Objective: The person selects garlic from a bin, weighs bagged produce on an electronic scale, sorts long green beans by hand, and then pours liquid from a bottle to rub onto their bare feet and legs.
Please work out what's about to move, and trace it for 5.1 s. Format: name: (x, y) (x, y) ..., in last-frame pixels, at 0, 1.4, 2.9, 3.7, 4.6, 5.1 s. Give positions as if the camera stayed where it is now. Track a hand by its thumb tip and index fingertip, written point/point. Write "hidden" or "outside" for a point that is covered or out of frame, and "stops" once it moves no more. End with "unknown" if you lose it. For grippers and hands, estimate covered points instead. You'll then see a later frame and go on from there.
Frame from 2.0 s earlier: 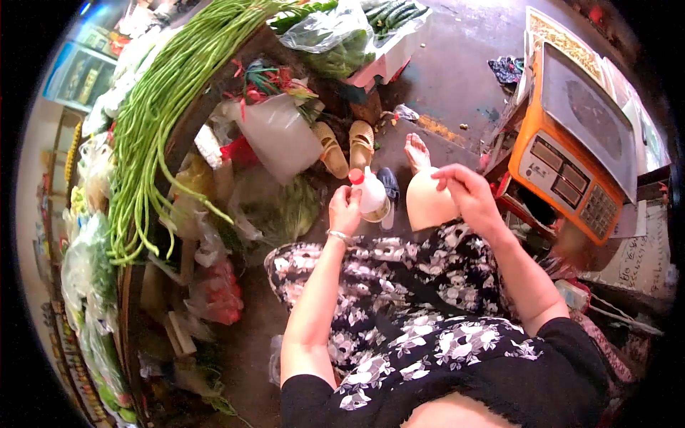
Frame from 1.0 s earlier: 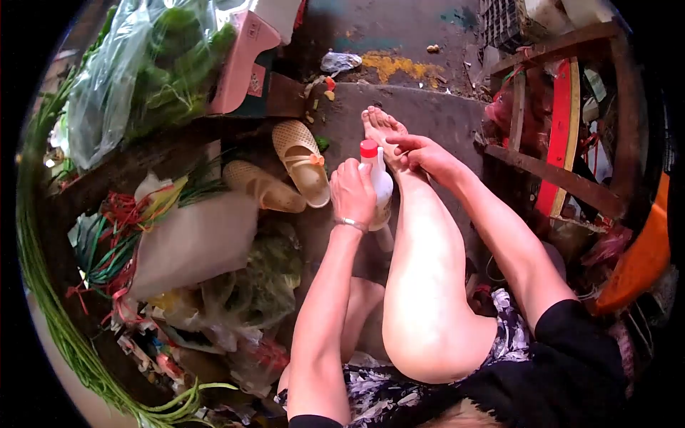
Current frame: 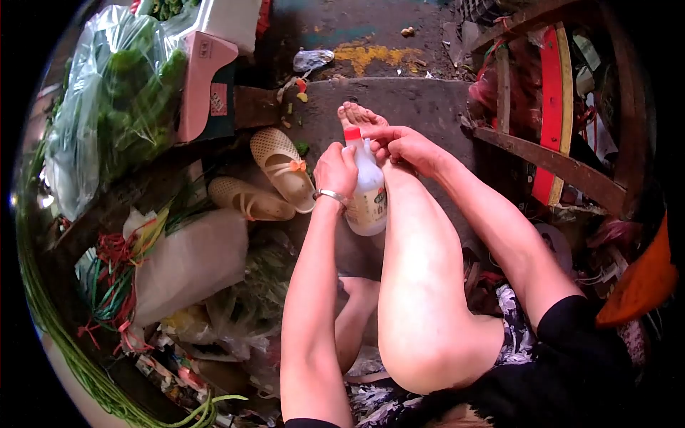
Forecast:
white plastic bottle with red cap: (365, 187) (366, 193) (364, 206) stops
left hand: (351, 145)/(344, 157) (351, 179)/(347, 183) (349, 200)/(346, 202) (350, 197)/(345, 202) (350, 202)/(347, 205) (351, 204)/(348, 206)
right hand: (390, 157)/(363, 139) (362, 134)/(376, 122) (380, 146)/(362, 130) (385, 151)/(368, 126) (383, 152)/(368, 133) (366, 134)/(358, 119)

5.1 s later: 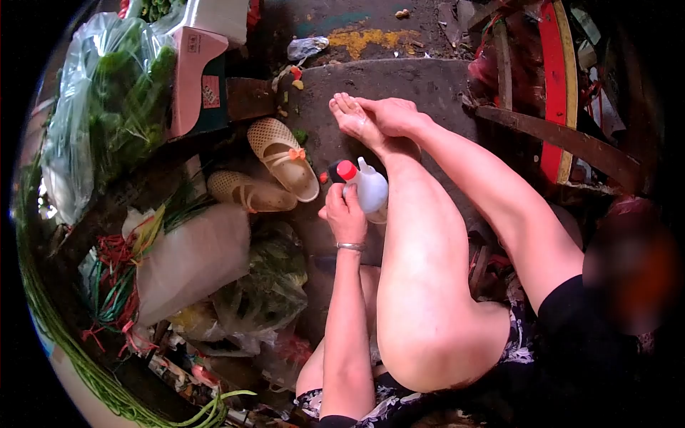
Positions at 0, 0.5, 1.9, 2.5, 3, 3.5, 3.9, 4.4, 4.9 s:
right hand: (363, 117)/(355, 102) (369, 123)/(362, 108) (373, 132)/(363, 110) (485, 188)/(485, 178) (467, 163)/(469, 158) (368, 116)/(369, 107) (359, 108)/(361, 102) (361, 111)/(364, 108) (355, 105)/(359, 101)

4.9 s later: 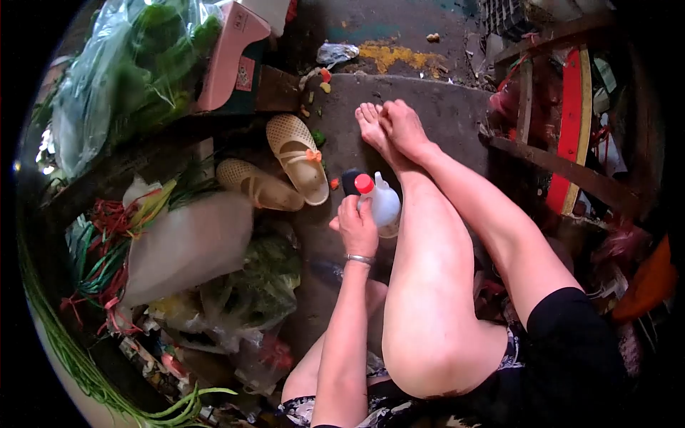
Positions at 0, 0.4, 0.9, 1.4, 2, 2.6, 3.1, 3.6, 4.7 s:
white plastic bottle with red cap: (383, 204) (382, 199) (382, 195) (374, 179) (375, 172) (374, 172) (380, 190) (380, 197) (380, 200)
left hand: (367, 200)/(362, 200) (367, 201)/(363, 198) (361, 176)/(358, 184) (363, 148)/(355, 154) (369, 135)/(361, 140) (370, 129)/(359, 136) (364, 181)/(360, 184) (364, 194)/(360, 195) (364, 199)/(360, 199)
right hand: (382, 117)/(386, 114) (386, 123)/(389, 120) (384, 120)/(387, 116) (388, 130)/(387, 122) (396, 126)/(399, 122) (392, 128)/(395, 124) (389, 123)/(392, 118) (380, 121)/(385, 118) (381, 125)/(384, 120)

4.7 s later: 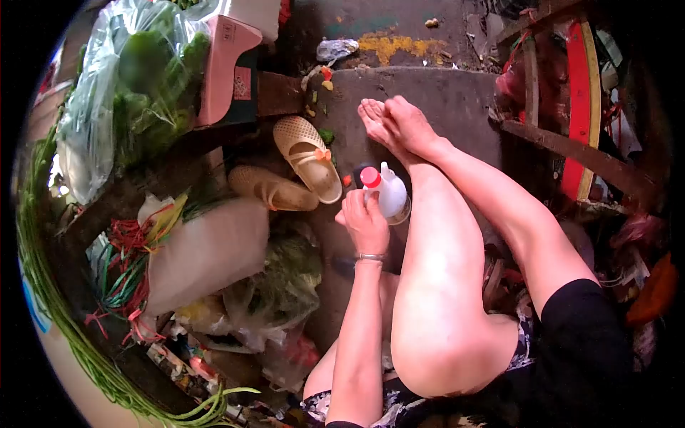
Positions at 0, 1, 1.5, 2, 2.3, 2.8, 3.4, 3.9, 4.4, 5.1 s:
white plastic bottle with red cap: (391, 195) (389, 209) (289, 349) (279, 388) (278, 404) (278, 409) (290, 402) (294, 405) outside outside
left hand: (374, 196)/(371, 196) (372, 214)/(367, 213) (265, 362)/(267, 354) (258, 396)/(262, 391) (259, 409)/(266, 406) (260, 416)/(267, 409) (273, 410)/(275, 406) (273, 418)/(275, 415) outside outside
right hand: (386, 118)/(388, 113) (458, 144)/(459, 140) (515, 210)/(515, 204) (540, 233)/(536, 227) (546, 273)/(543, 267) (536, 313)/(533, 309) (509, 292)/(506, 282) (533, 271)/(533, 265) (422, 416)/(413, 414) outside

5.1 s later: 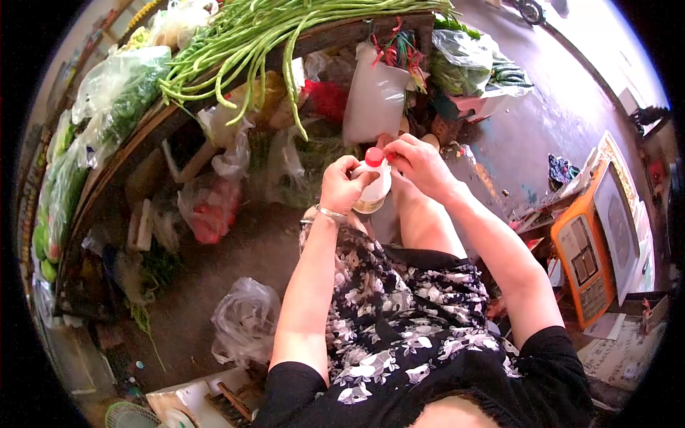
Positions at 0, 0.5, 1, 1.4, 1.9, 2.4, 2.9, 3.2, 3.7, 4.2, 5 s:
white plastic bottle with red cap: (371, 183) (375, 184) (379, 186) (380, 189) (383, 190) (382, 187) (374, 178) (320, 170) (266, 287) (277, 360) (252, 355)
left hand: (375, 174)/(366, 173) (380, 177)/(367, 176) (380, 181)/(368, 175) (381, 180)/(368, 177) (386, 183)/(373, 180) (387, 180)/(372, 175) (370, 175)/(358, 175) (314, 162)/(302, 170) (260, 287)/(259, 290) (276, 367)/(275, 368) (252, 365)/(251, 368)
right hand: (393, 159)/(390, 152) (397, 163)/(404, 161) (400, 171)/(402, 167) (409, 172)/(402, 137) (411, 167)/(411, 161) (407, 167)/(403, 161) (390, 163)/(390, 161) (390, 188)/(388, 184) (386, 198)/(384, 194) (387, 200)/(384, 195) (387, 206)/(379, 198)

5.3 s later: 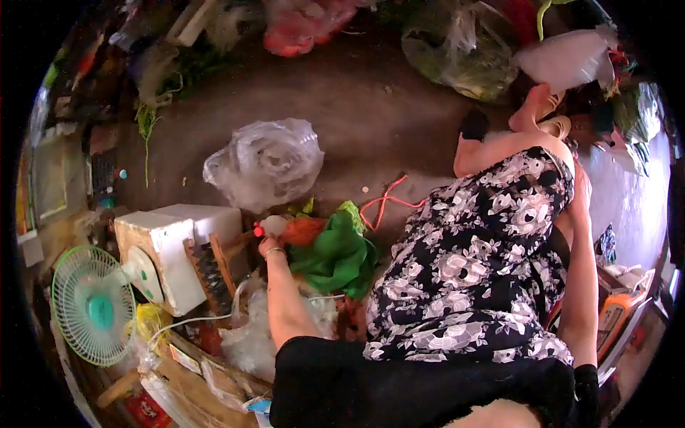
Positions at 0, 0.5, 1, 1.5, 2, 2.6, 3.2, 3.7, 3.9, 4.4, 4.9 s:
small pale round cap: (365, 189) (365, 189) (365, 189) hidden hidden (495, 137) hidden hidden hidden hidden hidden
left hand: (271, 231)/(268, 232) (263, 239)/(261, 237) (314, 214)/(312, 210) (364, 194)/(357, 194) (363, 193)/(358, 196) (501, 136)/(499, 132) (594, 217)/(598, 214) (599, 211)/(602, 206) (597, 209)/(600, 205) (596, 206)/(597, 201) (591, 201)/(594, 196)
right hand: (571, 174)/(570, 154) (567, 171)/(572, 159) (574, 171)/(571, 158) (567, 172)/(566, 164) (573, 168)/(573, 160) (592, 189)/(592, 180) (590, 222)/(591, 214) (600, 259)/(602, 257) (588, 286)/(590, 283) (554, 285)/(556, 281) (523, 265)/(515, 269)

